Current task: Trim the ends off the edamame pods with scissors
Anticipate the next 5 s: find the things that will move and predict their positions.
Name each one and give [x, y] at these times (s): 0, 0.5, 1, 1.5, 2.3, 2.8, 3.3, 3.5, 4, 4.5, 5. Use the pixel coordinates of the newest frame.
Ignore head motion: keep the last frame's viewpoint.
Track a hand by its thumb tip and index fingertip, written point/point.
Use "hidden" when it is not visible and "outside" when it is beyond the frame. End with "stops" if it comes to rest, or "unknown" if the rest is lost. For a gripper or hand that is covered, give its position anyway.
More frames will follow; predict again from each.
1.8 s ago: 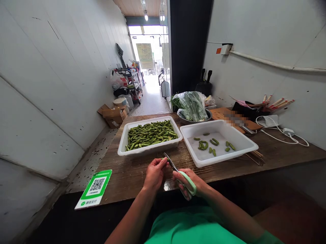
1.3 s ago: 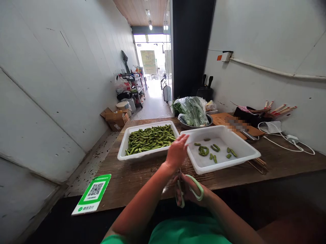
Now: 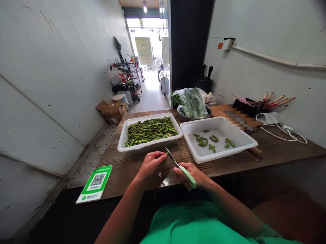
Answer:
edamame pod: hidden hidden hidden hidden hidden [168, 148] [165, 158] [164, 159] [164, 160] [160, 153] [166, 156]
left hand: [168, 156]/[168, 157] [160, 152]/[158, 152] [163, 153]/[159, 156] [164, 154]/[160, 158] [165, 130]/[166, 128] [169, 148]/[168, 148] [167, 158]/[167, 159] [167, 159]/[167, 161] [167, 160]/[166, 161] [159, 153]/[158, 153] [165, 157]/[161, 160]
right hand: [174, 170]/[181, 176] [176, 167]/[174, 173] [174, 168]/[177, 176] [174, 170]/[175, 176] [185, 161]/[176, 171] [181, 165]/[178, 170] [172, 172]/[179, 178] [171, 173]/[178, 178] [172, 174]/[179, 178] [175, 169]/[171, 175] [175, 168]/[173, 175]

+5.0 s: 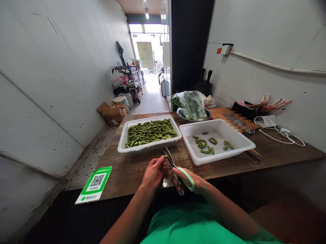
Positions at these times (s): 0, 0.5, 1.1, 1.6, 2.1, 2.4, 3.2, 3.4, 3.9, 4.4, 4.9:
green-handled scissors: [177, 171] [177, 171] [184, 174] [181, 170] [180, 171] [182, 165] [180, 169] [180, 170] [179, 169] [179, 170] [184, 174]
edamame pod: hidden hidden hidden hidden hidden [166, 148] [163, 153] [161, 151] [167, 156] [169, 157] hidden
left hand: [164, 157]/[161, 161] [167, 158]/[163, 162] [193, 147]/[195, 137] [165, 133]/[166, 133] [165, 130]/[166, 131] [166, 149]/[166, 152] [165, 154]/[165, 154] [162, 151]/[160, 151] [168, 157]/[164, 160] [170, 159]/[165, 162] [187, 139]/[192, 131]
right hand: [173, 169]/[171, 176] [173, 169]/[172, 177] [182, 161]/[177, 174] [181, 160]/[173, 172] [181, 162]/[173, 172] [179, 164]/[176, 170] [177, 169]/[175, 175] [179, 167]/[173, 174] [175, 167]/[174, 175] [175, 166]/[175, 177] [183, 160]/[174, 171]

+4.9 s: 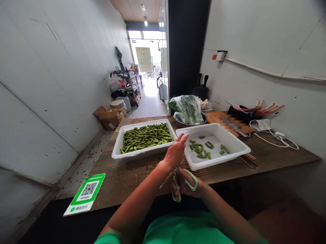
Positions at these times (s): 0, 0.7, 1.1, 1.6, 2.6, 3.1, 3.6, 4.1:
green-handled scissors: [179, 180] [179, 176] [176, 173] [175, 176] [176, 175] [176, 176] stops
edamame pod: hidden hidden [161, 155] [163, 162] [164, 160] [163, 160] hidden hidden
left hand: [183, 144]/[188, 136] [154, 139]/[154, 139] [161, 158]/[161, 155] [163, 161]/[162, 161] [163, 162]/[162, 166] [164, 161]/[162, 165] [162, 138]/[167, 135] [155, 140]/[159, 140]
right hand: [179, 166]/[170, 177] [179, 167]/[171, 179] [172, 171]/[168, 178] [170, 173]/[169, 181] [171, 173]/[170, 180] [172, 172]/[169, 181] [179, 168]/[170, 181] [178, 169]/[170, 180]

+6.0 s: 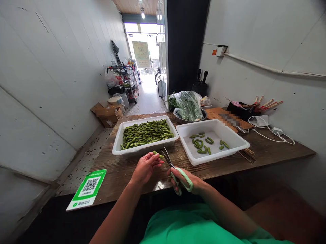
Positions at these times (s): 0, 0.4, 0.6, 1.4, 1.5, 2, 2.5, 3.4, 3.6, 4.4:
edamame pod: hidden hidden hidden hidden hidden [159, 142] [162, 158] [164, 154] [164, 156] [165, 160]
left hand: [161, 154]/[157, 156] [164, 156]/[159, 159] [164, 157]/[160, 159] [153, 135]/[155, 136] [154, 135]/[156, 136] [159, 141]/[160, 141] [163, 157]/[163, 161] [164, 156]/[160, 156] [165, 157]/[162, 159] [167, 158]/[165, 162]
right hand: [171, 168]/[169, 176] [171, 169]/[170, 176] [171, 169]/[171, 178] [180, 164]/[172, 175] [180, 163]/[172, 175] [178, 163]/[172, 172] [172, 170]/[175, 177] [175, 167]/[170, 174] [174, 167]/[172, 174] [170, 173]/[175, 178]

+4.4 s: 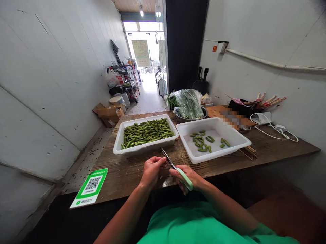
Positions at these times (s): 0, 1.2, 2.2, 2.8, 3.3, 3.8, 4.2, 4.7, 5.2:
green-handled scissors: [176, 169] [180, 166] [176, 170] [177, 170] [177, 176] [177, 176] [184, 169] [179, 169] [177, 171]
edamame pod: hidden [160, 135] [158, 152] [162, 156] [174, 148] hidden hidden hidden hidden
edamame pod: hidden hidden hidden hidden hidden hidden [170, 132] [166, 156] [159, 153]
left hand: [167, 157]/[165, 161] [164, 136]/[165, 139] [157, 152]/[156, 152] [163, 155]/[158, 159] [176, 150]/[174, 149] [166, 133]/[169, 131] [171, 135]/[171, 133] [169, 157]/[168, 158] [161, 154]/[161, 154]
right hand: [170, 171]/[175, 177] [176, 165]/[172, 165] [175, 164]/[170, 173] [171, 169]/[172, 175] [175, 163]/[169, 178] [177, 166]/[170, 179] [183, 163]/[177, 171] [173, 170]/[177, 174] [174, 168]/[172, 176]

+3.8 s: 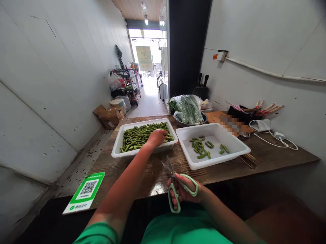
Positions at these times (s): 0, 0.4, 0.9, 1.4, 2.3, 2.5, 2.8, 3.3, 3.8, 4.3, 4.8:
green-handled scissors: [175, 182] [183, 176] [178, 175] [175, 178] [175, 175] [176, 176] [177, 178] [178, 180] [178, 176] [176, 173] [172, 177]
edamame pod: hidden [170, 137] [165, 161] [158, 158] [162, 163] [163, 162] [165, 163] hidden hidden hidden hidden
edamame pod: hidden hidden hidden hidden hidden hidden hidden hidden hidden [150, 148] [158, 164]
left hand: [165, 138]/[169, 136] [170, 140]/[171, 138] [168, 163]/[167, 164] [160, 160]/[160, 159] [163, 163]/[155, 169] [163, 164]/[155, 168] [165, 163]/[158, 167] [179, 140]/[181, 131] [160, 132]/[162, 134] [151, 149]/[150, 146] [158, 165]/[158, 164]
right hand: [175, 173]/[169, 186] [182, 169]/[175, 177] [171, 177]/[176, 181] [173, 174]/[171, 183] [169, 176]/[173, 182] [170, 176]/[172, 182] [172, 173]/[171, 182] [178, 169]/[170, 182] [179, 169]/[170, 180] [175, 168]/[169, 175] [167, 179]/[170, 186]

